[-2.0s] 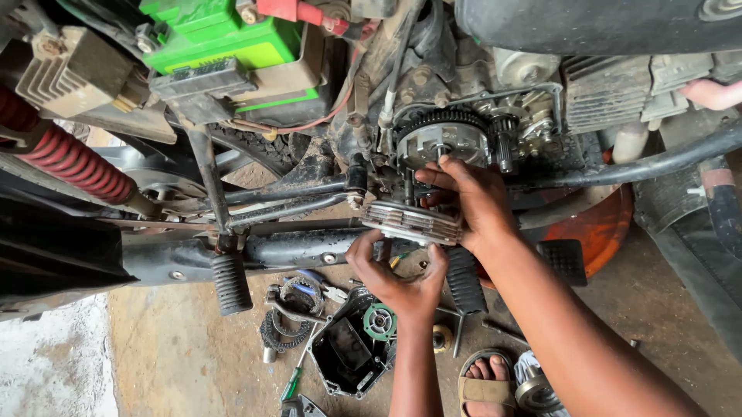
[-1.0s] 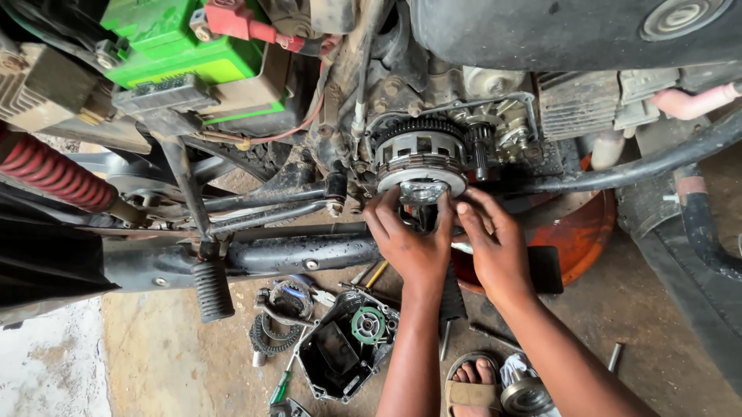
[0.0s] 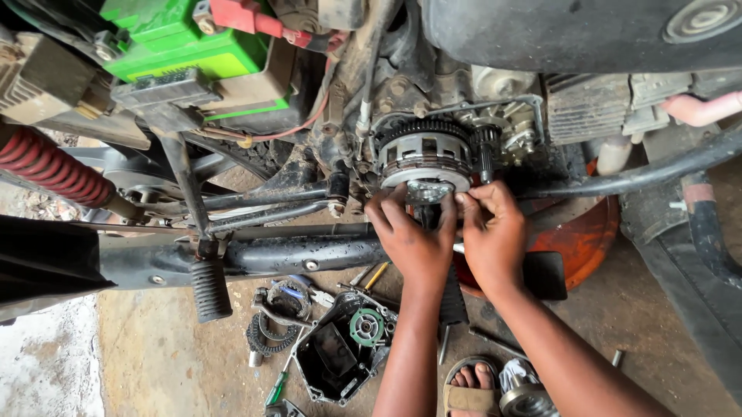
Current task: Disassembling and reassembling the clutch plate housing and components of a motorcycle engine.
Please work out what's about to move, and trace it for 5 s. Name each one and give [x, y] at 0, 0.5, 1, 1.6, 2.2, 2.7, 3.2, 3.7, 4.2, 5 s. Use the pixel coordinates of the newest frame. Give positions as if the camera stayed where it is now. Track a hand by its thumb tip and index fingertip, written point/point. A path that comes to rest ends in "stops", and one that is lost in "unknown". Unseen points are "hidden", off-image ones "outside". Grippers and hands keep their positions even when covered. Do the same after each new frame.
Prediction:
round metal clutch plate assembly: [425, 177] [423, 183] [423, 181] [416, 196] [415, 198] [423, 196] [427, 186] [427, 181] [426, 181] [424, 193]
left hand: [447, 196]/[403, 188] [447, 198]/[401, 189] [444, 195]/[399, 185] [438, 216]/[387, 206] [435, 217]/[388, 210] [442, 217]/[393, 205] [446, 201]/[402, 190] [448, 196]/[403, 190] [447, 194]/[403, 188] [444, 208]/[402, 198]
right hand: [462, 197]/[468, 198] [465, 198]/[468, 200] [465, 203]/[462, 196] [469, 196]/[455, 185] [436, 165]/[420, 170] [461, 182]/[446, 175] [476, 234]/[462, 214] [451, 272]/[448, 254] [447, 271]/[443, 251] [465, 252]/[460, 246]

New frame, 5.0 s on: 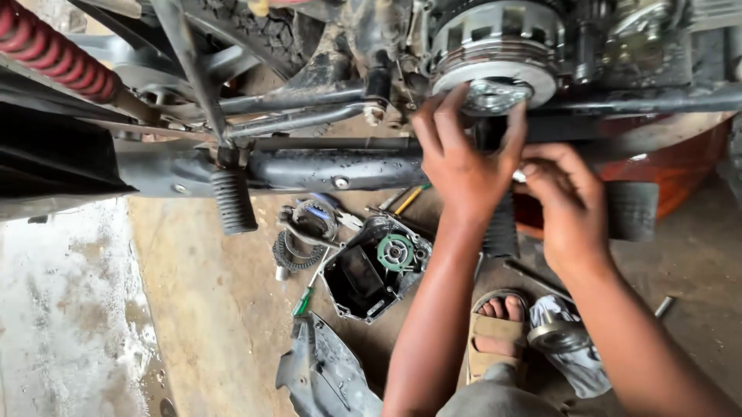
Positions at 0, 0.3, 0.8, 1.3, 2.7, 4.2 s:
round metal clutch plate assembly: [494, 79] [502, 81] [468, 94] [479, 91] [515, 58] [504, 54]
left hand: [517, 104]/[461, 85] [523, 118]/[458, 96] [485, 134]/[411, 121] [491, 132]/[421, 116] [526, 100]/[466, 78] [518, 89]/[462, 70]
right hand: [527, 167]/[520, 159] [545, 137]/[542, 126] [540, 42]/[499, 47] [524, 39]/[500, 48] [496, 219]/[502, 182] [490, 216]/[495, 180]

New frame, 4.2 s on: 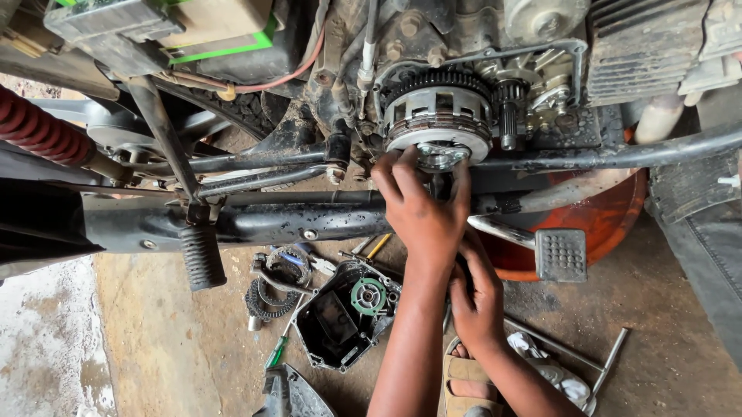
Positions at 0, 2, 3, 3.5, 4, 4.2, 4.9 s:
long T-handle socket wrench: [553, 343] [576, 335] [502, 282] [492, 274] [476, 285] [466, 282] [475, 277]
left hand: [460, 161]/[413, 150] [445, 183]/[387, 164] [473, 206]/[461, 159] [463, 185]/[449, 147] [417, 122]/[411, 157] [416, 126]/[418, 149] [407, 122]/[429, 129]
right hand: [458, 268]/[457, 236] outside/[641, 390] [515, 361]/[496, 342] [506, 362]/[483, 334] [448, 379]/[445, 331] [434, 382]/[438, 333] [457, 372]/[454, 325]

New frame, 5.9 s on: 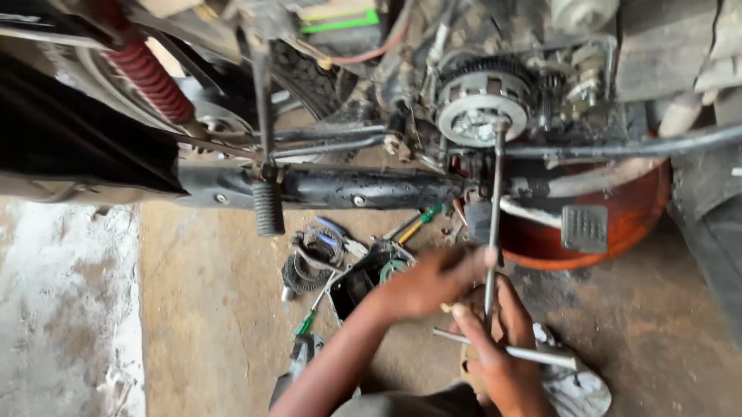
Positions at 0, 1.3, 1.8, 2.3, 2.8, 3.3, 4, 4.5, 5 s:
long T-handle socket wrench: [494, 241] [467, 227] [508, 238] [511, 280] [497, 253] [466, 241] [475, 243] [508, 255] [473, 235]
left hand: [488, 250]/[474, 250] [488, 271]/[492, 306] [528, 250]/[525, 275] [509, 237]/[512, 253] [496, 226]/[497, 230] [475, 288]/[470, 273] [496, 311]/[509, 315] [332, 282]/[353, 295] [481, 247]/[486, 287]
right hand: [465, 311]/[469, 284] [366, 352]/[359, 323] unknown

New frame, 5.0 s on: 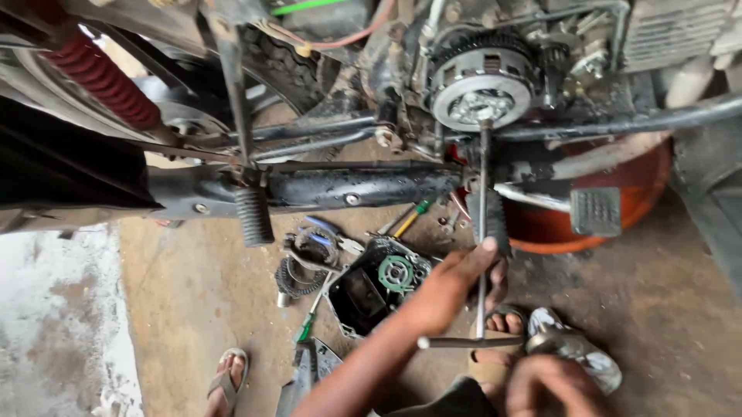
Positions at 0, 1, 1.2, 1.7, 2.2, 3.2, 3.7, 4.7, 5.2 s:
long T-handle socket wrench: [482, 232] [486, 235] [490, 238] [477, 236] [469, 233] [472, 209] [428, 222] [457, 240] [456, 232]
left hand: [492, 244]/[498, 285] [491, 203]/[501, 234] [493, 207]/[505, 238] [478, 205]/[492, 235] [470, 262]/[469, 254] [473, 301]/[475, 292] [458, 288]/[468, 321] [457, 260]/[460, 293] [454, 257]/[458, 292]
right hand: [535, 367]/[493, 382] [507, 344]/[481, 335] [485, 325]/[456, 303] [491, 312]/[473, 320] [455, 310]/[453, 287] [403, 300]/[383, 279] [269, 343]/[278, 284] unknown

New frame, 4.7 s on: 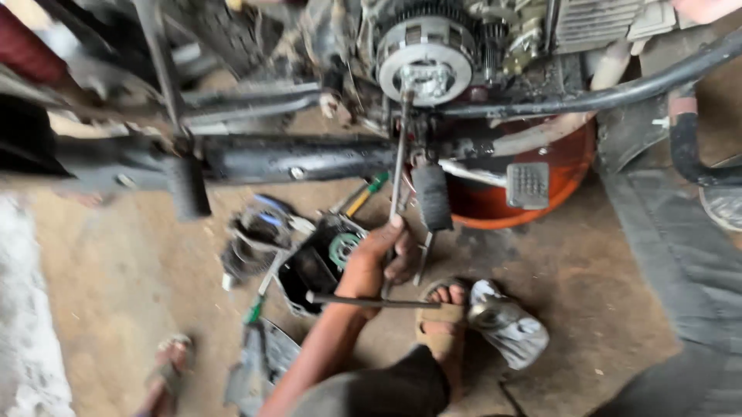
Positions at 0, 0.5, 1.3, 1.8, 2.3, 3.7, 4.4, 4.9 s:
long T-handle socket wrench: [397, 197] [395, 188] [406, 187] [413, 199] [395, 192] [422, 189] [370, 199] [385, 181]
left hand: [396, 216]/[399, 249] [393, 213]/[396, 247] [406, 204]/[416, 235] [425, 199]/[429, 222] [409, 140]/[417, 166] [413, 128]/[433, 135] [384, 237]/[386, 225] [405, 239]/[407, 244]

